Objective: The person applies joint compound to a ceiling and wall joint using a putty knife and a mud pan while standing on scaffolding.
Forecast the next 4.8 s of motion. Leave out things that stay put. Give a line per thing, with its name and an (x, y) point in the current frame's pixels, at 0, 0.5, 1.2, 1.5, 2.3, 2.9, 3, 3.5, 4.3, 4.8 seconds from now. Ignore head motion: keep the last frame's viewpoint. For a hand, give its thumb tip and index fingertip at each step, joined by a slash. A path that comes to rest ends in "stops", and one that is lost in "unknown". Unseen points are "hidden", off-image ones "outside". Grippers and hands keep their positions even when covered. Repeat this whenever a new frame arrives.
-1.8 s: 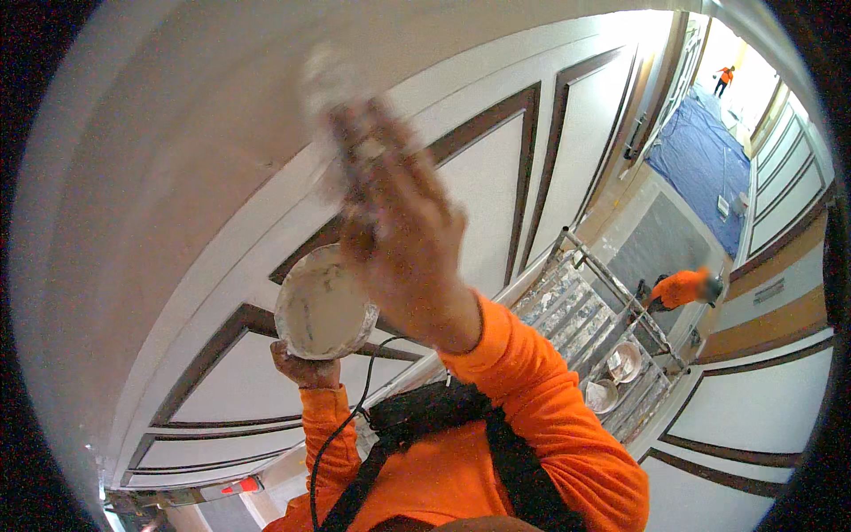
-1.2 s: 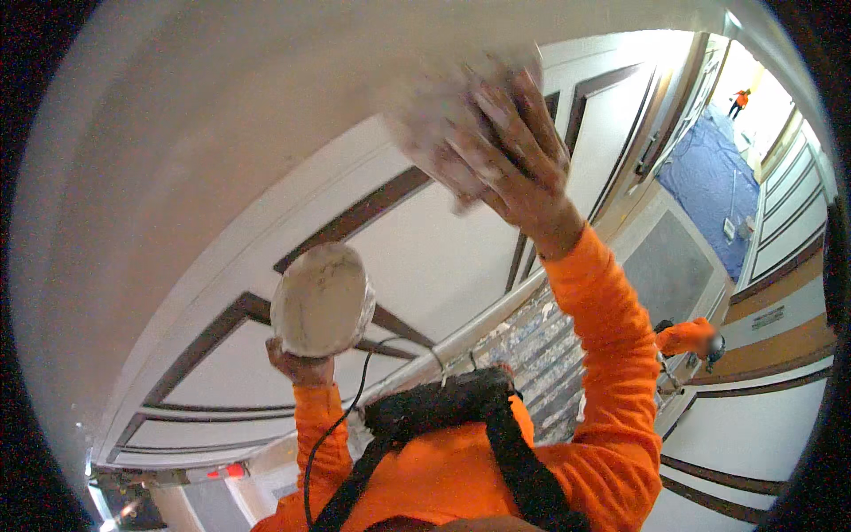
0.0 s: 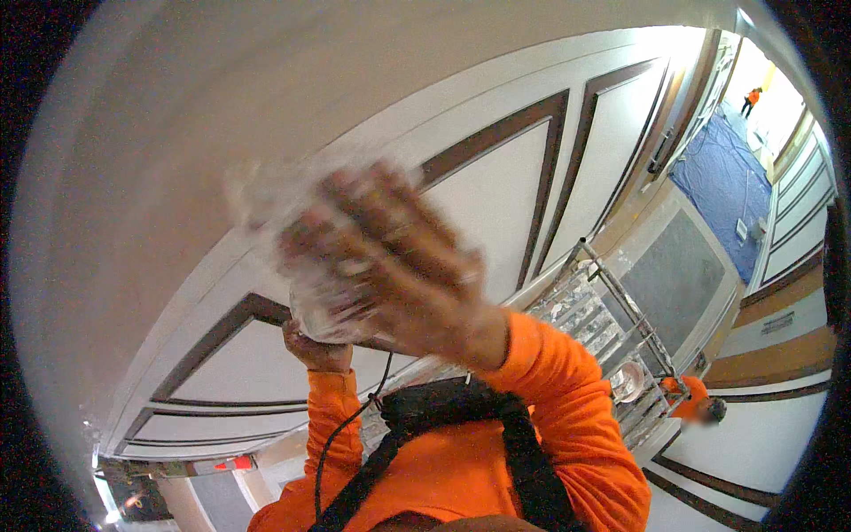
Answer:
round bowl of joint compound: (326, 313) (341, 290) (359, 283) (363, 282) (349, 291) (339, 298) (340, 296) (361, 297) (411, 298) (407, 299)
flat putty scraper blade: (299, 219) (577, 52) (566, 99) (555, 74) (427, 120) (564, 63) (509, 85) (231, 316) (466, 314) (460, 324)
left hand: (300, 318)/(307, 283) (293, 327)/(305, 295) (311, 321)/(322, 286) (314, 320)/(326, 286) unknown
right hand: (351, 271)/(328, 213) (568, 105)/(575, 40) (569, 116)/(564, 99) (542, 116)/(546, 52) (431, 167)/(421, 135) (561, 114)/(559, 68) (508, 141)/(506, 74) (298, 343)/(243, 300) (501, 317)/(487, 293) (467, 290)/(470, 297)

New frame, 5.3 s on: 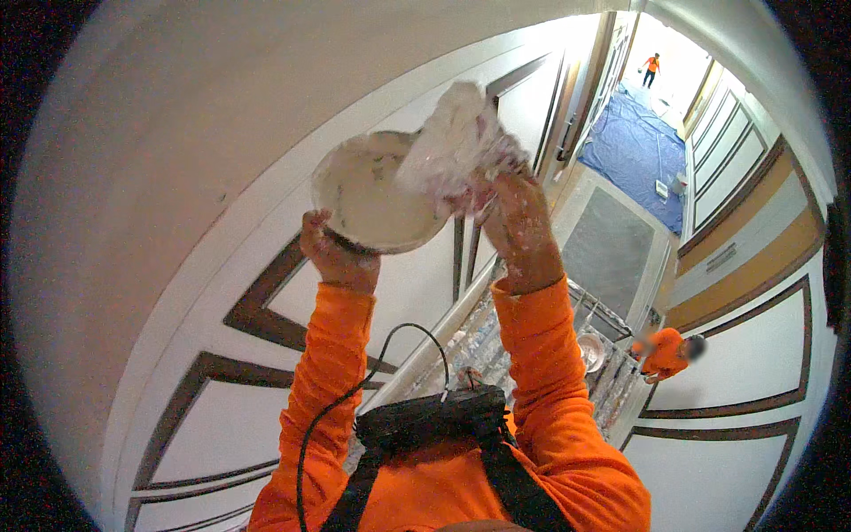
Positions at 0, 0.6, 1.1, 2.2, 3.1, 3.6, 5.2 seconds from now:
round bowl of joint compound: (380, 192) (417, 133) (422, 128) (322, 199) (369, 160) (378, 152) (398, 140)
flat putty scraper blade: (449, 146) (479, 112) (486, 18) (376, 146) (261, 122) (512, 42) (532, 30)
left hand: (319, 212)/(339, 182) (355, 144)/(375, 118) (357, 137)/(379, 112) (273, 234)/(297, 192) (260, 212)/(285, 169) (305, 178)/(328, 147) (335, 156)/(354, 131)
right hand: (491, 160)/(481, 127) (462, 123)/(473, 76) (469, 53)/(471, 17) (350, 191)/(355, 101) (275, 196)/(273, 113) (462, 93)/(481, 34) (518, 60)/(527, 20)

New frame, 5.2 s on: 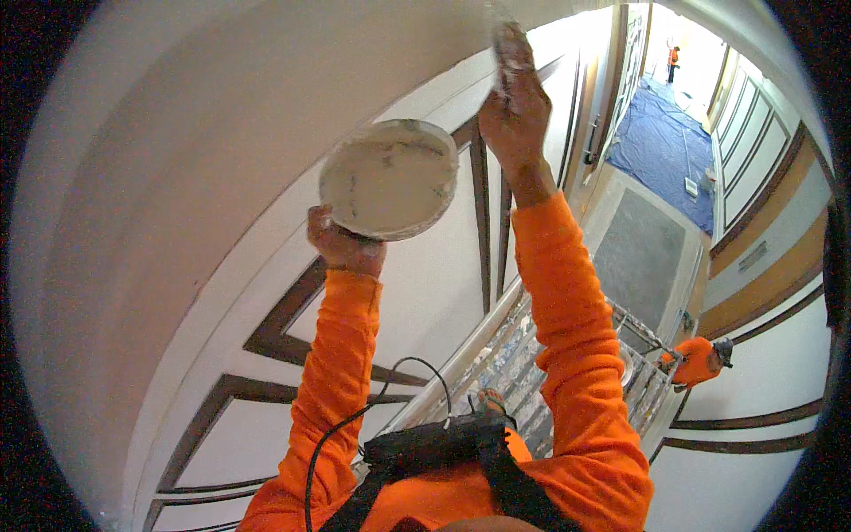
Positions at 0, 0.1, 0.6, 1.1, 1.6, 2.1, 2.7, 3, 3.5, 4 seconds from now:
round bowl of joint compound: (388, 180) (407, 156) (441, 117) (428, 124) (332, 204) (397, 173) (375, 163) (311, 206) (328, 217) (389, 172)
flat putty scraper blade: (503, 51) (462, 47) (507, 22) (343, 74) (189, 257) (515, 45) (396, 42) (257, 142) (221, 321) (500, 74)
left hand: (325, 204)/(345, 173) (355, 173)/(376, 148) (392, 127)/(410, 104) (319, 182)/(340, 146) (261, 324)/(277, 283) (325, 196)/(351, 162) (315, 182)/(336, 150) (281, 226)/(302, 183) (274, 280)/(296, 234) (330, 194)/(349, 170)
right hand: (494, 87)/(494, 41) (462, 96)/(458, 54) (495, 64)/(502, 16) (337, 145)/(350, 65) (219, 329)/(161, 256) (518, 68)/(517, 49) (419, 94)/(393, 34) (299, 198)/(254, 119) (282, 342)/(246, 301) (501, 98)/(510, 75)

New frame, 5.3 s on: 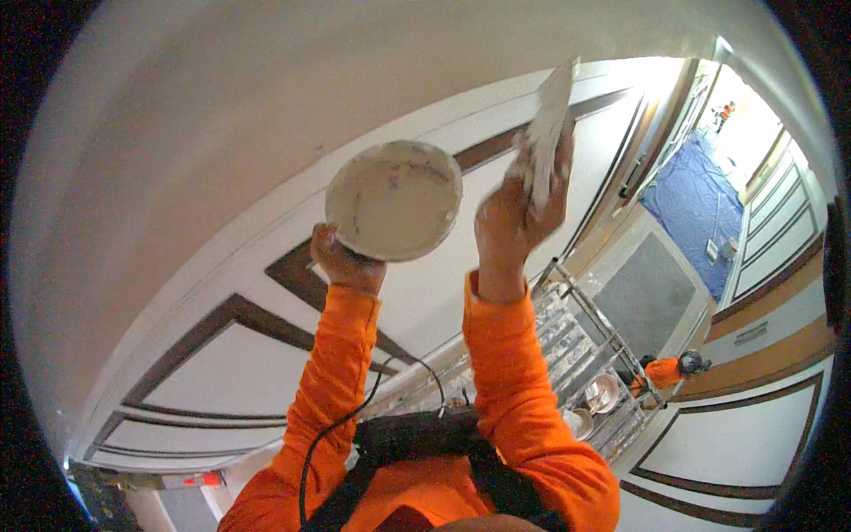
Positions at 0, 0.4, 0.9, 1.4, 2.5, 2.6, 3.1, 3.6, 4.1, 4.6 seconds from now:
round bowl of joint compound: (394, 201) (386, 179) (376, 174) (402, 198) (363, 204) (374, 201) (377, 205) (384, 205) (463, 162) (442, 146)
flat putty scraper blade: (549, 126) (426, 162) (431, 81) (289, 199) (510, 130) (561, 72) (409, 92) (510, 126) (575, 105) (514, 81)
left hand: (329, 222)/(348, 191) (342, 198)/(365, 169) (337, 195)/(363, 162) (297, 230)/(329, 193) (299, 222)/(325, 190) (304, 221)/(331, 189) (310, 221)/(340, 189) (321, 218)/(349, 189) (398, 164)/(423, 144) (389, 152)/(418, 127)
right hand: (511, 152)/(542, 117) (432, 185)/(436, 135) (414, 137)/(425, 72) (293, 259)/(270, 197) (488, 167)/(502, 125) (531, 114)/(539, 79) (418, 147)/(417, 75) (493, 155)/(500, 108) (537, 137)/(566, 99) (504, 126)/(517, 64)

